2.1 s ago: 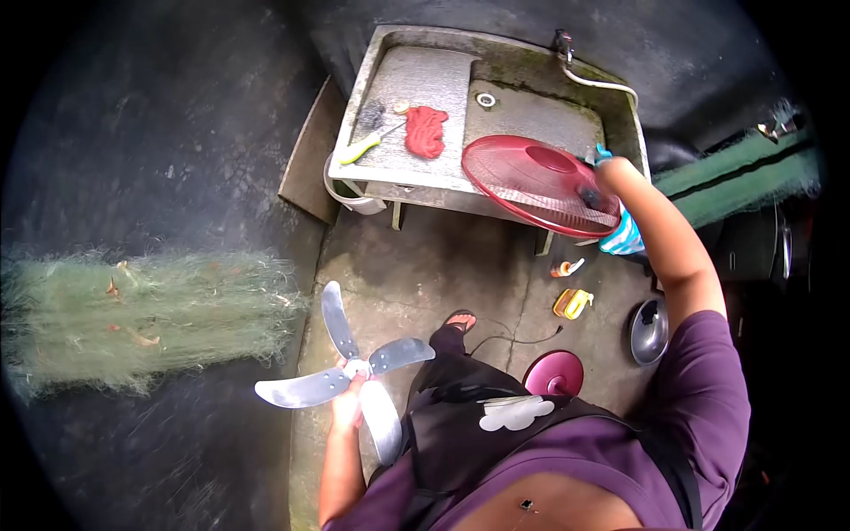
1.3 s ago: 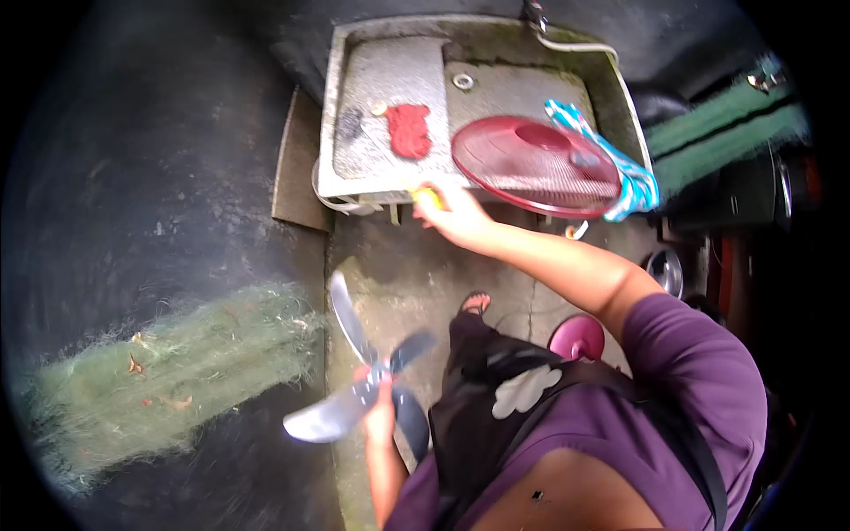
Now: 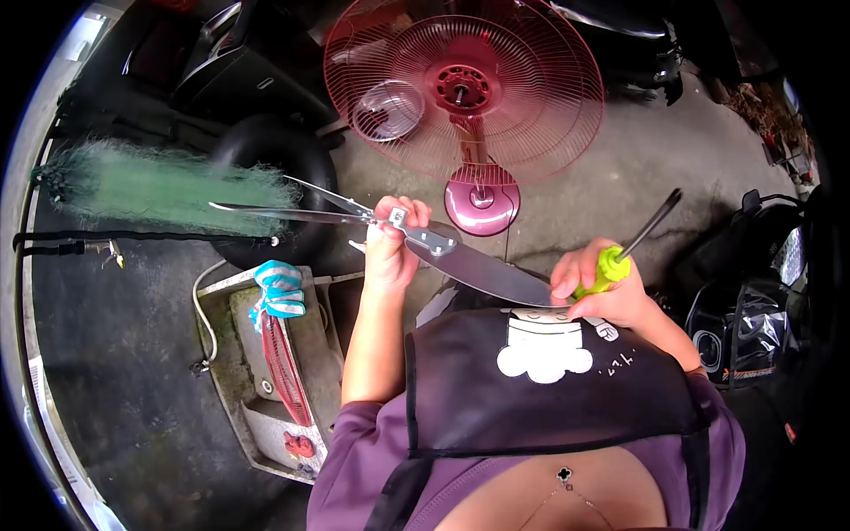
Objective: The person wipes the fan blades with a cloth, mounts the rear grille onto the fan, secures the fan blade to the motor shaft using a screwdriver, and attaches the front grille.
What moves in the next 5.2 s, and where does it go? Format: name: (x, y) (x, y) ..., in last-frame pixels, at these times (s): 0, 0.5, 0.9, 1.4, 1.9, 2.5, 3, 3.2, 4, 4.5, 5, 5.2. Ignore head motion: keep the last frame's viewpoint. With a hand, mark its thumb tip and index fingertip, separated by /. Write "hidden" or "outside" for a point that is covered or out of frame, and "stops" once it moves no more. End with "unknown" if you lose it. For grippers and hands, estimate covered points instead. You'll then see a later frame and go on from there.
metal fan blade: (397, 223) (439, 190) (430, 158) (443, 145) (446, 134) (453, 121) (457, 108) (456, 107) (454, 110) (451, 109) (452, 108) (446, 112)
screwdriver with lime-green handle: (618, 260) (618, 219) (616, 187) (619, 144) (619, 111) (613, 125) (616, 144) (621, 145) (617, 155) (621, 153) (615, 152) (612, 159)
left hand: (394, 239)/(403, 217) (440, 199)/(430, 186) (425, 166)/(425, 149) (437, 150)/(436, 135) (445, 142)/(443, 126) (449, 126)/(446, 117) (453, 111)/(449, 97) (453, 110)/(446, 96) (453, 115)/(445, 103) (450, 112)/(443, 98) (454, 112)/(444, 105) (445, 113)/(437, 101)
right hand: (570, 316)/(587, 283) (591, 243)/(599, 237) (581, 197)/(592, 198) (588, 151)/(597, 145) (595, 118)/(609, 114) (594, 128)/(606, 126) (597, 141)/(604, 136) (597, 145)/(600, 134) (596, 151)/(600, 143) (593, 148)/(600, 144) (589, 144)/(598, 139) (589, 152)/(597, 143)

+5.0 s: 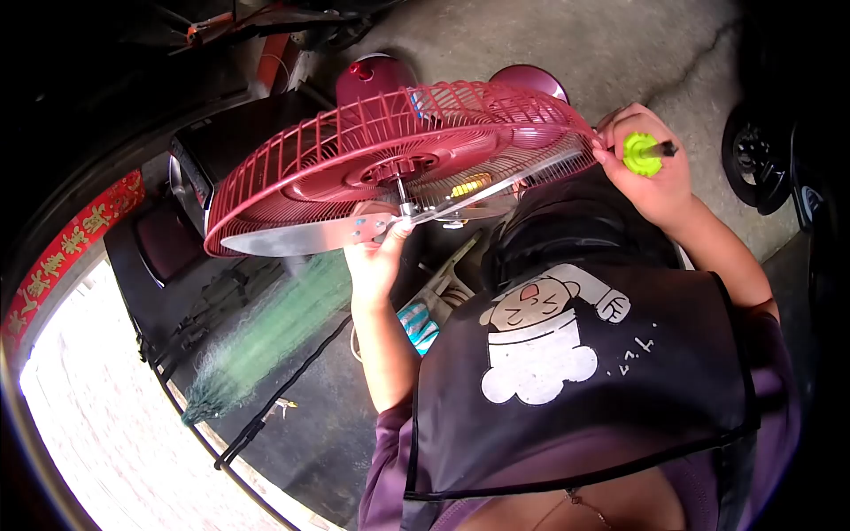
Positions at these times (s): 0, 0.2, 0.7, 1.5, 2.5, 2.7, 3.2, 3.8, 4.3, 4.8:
metal fan blade: (408, 218) (407, 219) (407, 210) (413, 213) (443, 202) (434, 205) (434, 206) (428, 210) (429, 210) (436, 210)
screwdriver with lime-green handle: (644, 153) (644, 171) (667, 162) (342, 265) (179, 360) (221, 359) (283, 308) (284, 312) (274, 316) (297, 314)
left hand: (413, 225)/(398, 223) (407, 221)/(389, 218) (413, 212)/(400, 212) (422, 216)/(404, 220) (451, 207)/(436, 208) (440, 206)/(432, 208) (433, 214)/(433, 199) (425, 216)/(429, 199) (426, 220)/(432, 203) (433, 217)/(436, 195)
right hand: (600, 155)/(609, 139) (605, 167)/(611, 151) (659, 198)/(667, 135) (401, 319)/(338, 272) (168, 390)/(118, 328) (195, 410)/(143, 361) (306, 342)/(260, 313) (297, 336)/(255, 312) (286, 328)/(247, 316) (312, 327)/(264, 313)

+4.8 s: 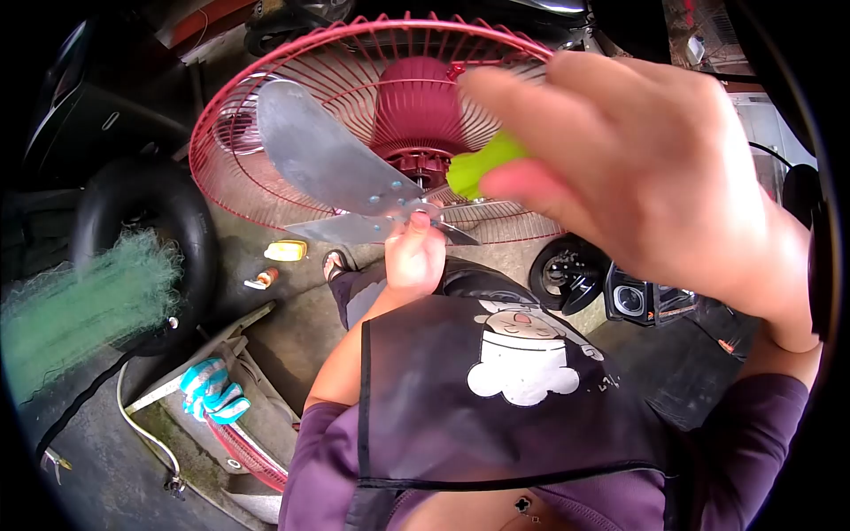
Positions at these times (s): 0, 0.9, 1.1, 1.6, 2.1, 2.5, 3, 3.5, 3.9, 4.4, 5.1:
metal fan blade: (418, 210) (418, 200) (421, 203) (423, 202) (427, 205) (424, 200) (427, 209) (419, 190) (420, 189) (426, 204) (414, 203)
screwdriver with lime-green handle: (458, 178) (429, 185) (436, 175) (462, 177) (489, 134) (469, 164) (510, 108) (467, 148) (486, 135) (514, 147) (512, 182)
left hand: (416, 215)/(422, 197) (421, 211)/(423, 195) (419, 212)/(416, 195) (424, 209)/(428, 195) (426, 210)/(432, 201) (424, 205)/(424, 192) (425, 215)/(434, 200) (423, 199)/(439, 192) (413, 195)/(427, 193) (428, 207)/(436, 195) (414, 211)/(431, 198)
right hand: (537, 202)/(547, 117) (498, 166)/(472, 61) (559, 157)/(498, 77) (499, 202)/(535, 113) (522, 183)/(533, 86) (525, 216)/(521, 87) (553, 173)/(540, 142) (535, 208)/(566, 172) (544, 162)/(566, 130) (572, 170)/(578, 128) (582, 218)/(580, 171)

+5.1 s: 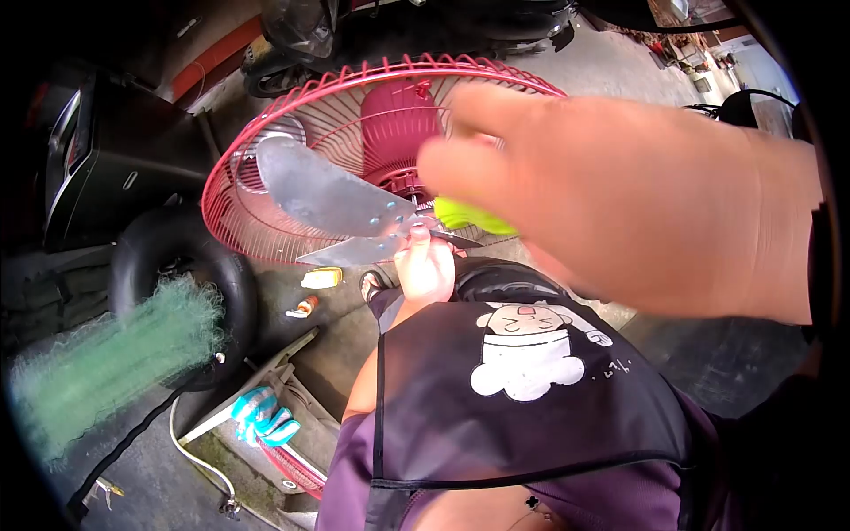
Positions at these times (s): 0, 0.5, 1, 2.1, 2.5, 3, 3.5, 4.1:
metal fan blade: (416, 224) (426, 225) (415, 224) (417, 228) (417, 228) (416, 236) (404, 235) (413, 243)
screwdriver with lime-green handle: (448, 211) (399, 211) (369, 266) (399, 233) (449, 198) (416, 257) (424, 292) (516, 132)
left hand: (416, 232)/(431, 217) (428, 237)/(427, 224) (415, 230)/(424, 219) (417, 238)/(415, 221) (418, 236)/(423, 220) (417, 240)/(415, 223) (400, 242)/(406, 228) (409, 251)/(416, 237)
right hand: (524, 228)/(511, 185) (489, 224)/(482, 199) (437, 271)/(402, 248) (454, 223)/(445, 197) (491, 251)/(467, 212) (483, 266)/(483, 236) (448, 301)/(500, 255) (676, 178)/(615, 139)

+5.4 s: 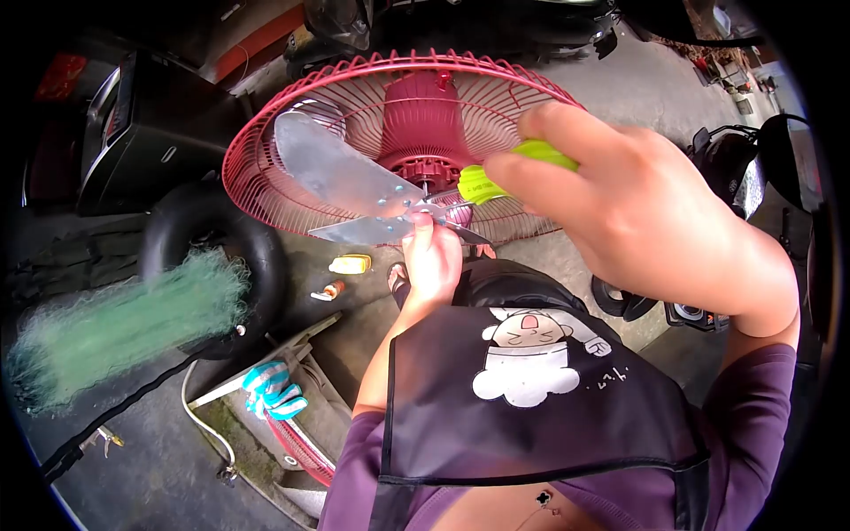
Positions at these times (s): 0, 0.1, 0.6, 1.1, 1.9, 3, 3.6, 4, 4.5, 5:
metal fan blade: (422, 210) (422, 210) (421, 211) (417, 212) (436, 218) (451, 218) (441, 218) (455, 219) stops
screwdriver with lime-green handle: (469, 186) (461, 183) (439, 180) (374, 203) (361, 234) (341, 240) (357, 238) (367, 238) (353, 243) (355, 255)
left hand: (414, 213)/(419, 194) (415, 214)/(420, 196) (412, 214)/(425, 202) (412, 215)/(428, 198) (426, 227)/(437, 215) (431, 227)/(450, 221) (428, 225)/(451, 219) (432, 224)/(457, 213) (426, 227)/(445, 212) (430, 230)/(453, 218)
right hand: (568, 204)/(519, 170) (560, 196)/(513, 166) (539, 176)/(480, 156) (415, 195)/(409, 174) (416, 231)/(396, 206) (380, 244)/(350, 214) (397, 251)/(381, 213) (417, 243)/(382, 224) (391, 252)/(362, 230) (398, 267)/(376, 249)

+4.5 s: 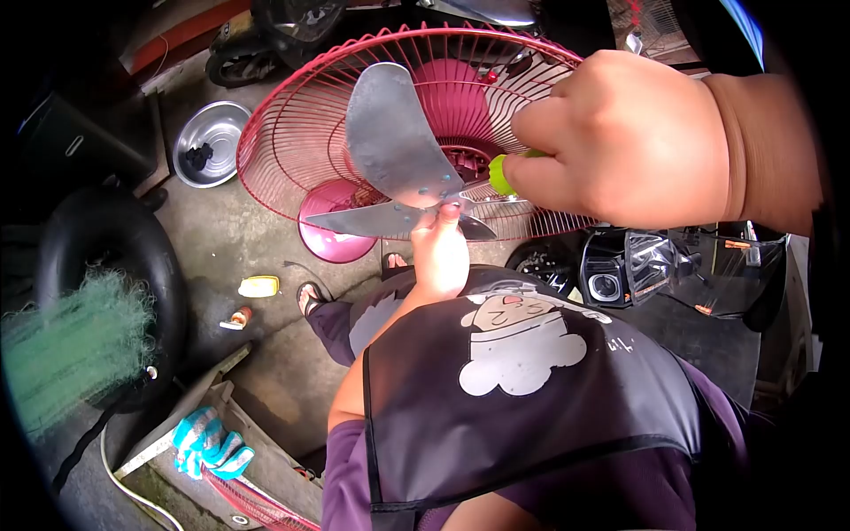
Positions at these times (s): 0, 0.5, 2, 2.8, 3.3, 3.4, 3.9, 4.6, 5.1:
metal fan blade: (449, 203) (449, 203) (452, 199) (491, 196) (461, 203) (460, 207) (460, 207) (460, 207) (423, 200)
screwdriver with lime-green handle: (501, 175) (505, 190) (667, 217) (675, 200) (669, 184) (662, 182) (663, 172) (665, 263) (650, 236)
left hand: (444, 204)/(453, 191) (445, 208)/(456, 200) (513, 280)/(497, 258) (484, 234)/(410, 165) (406, 250)/(374, 212) (405, 322)/(383, 303) (417, 376)/(378, 356) (472, 286)/(441, 254) (475, 234)/(425, 205)
right hand: (575, 181)/(541, 155) (576, 198)/(561, 176) (673, 242)/(662, 226) (680, 228)/(670, 212) (675, 210)/(667, 194) (669, 205)/(661, 190) (669, 200)/(658, 183) (673, 298)/(661, 269) (670, 261)/(654, 233)

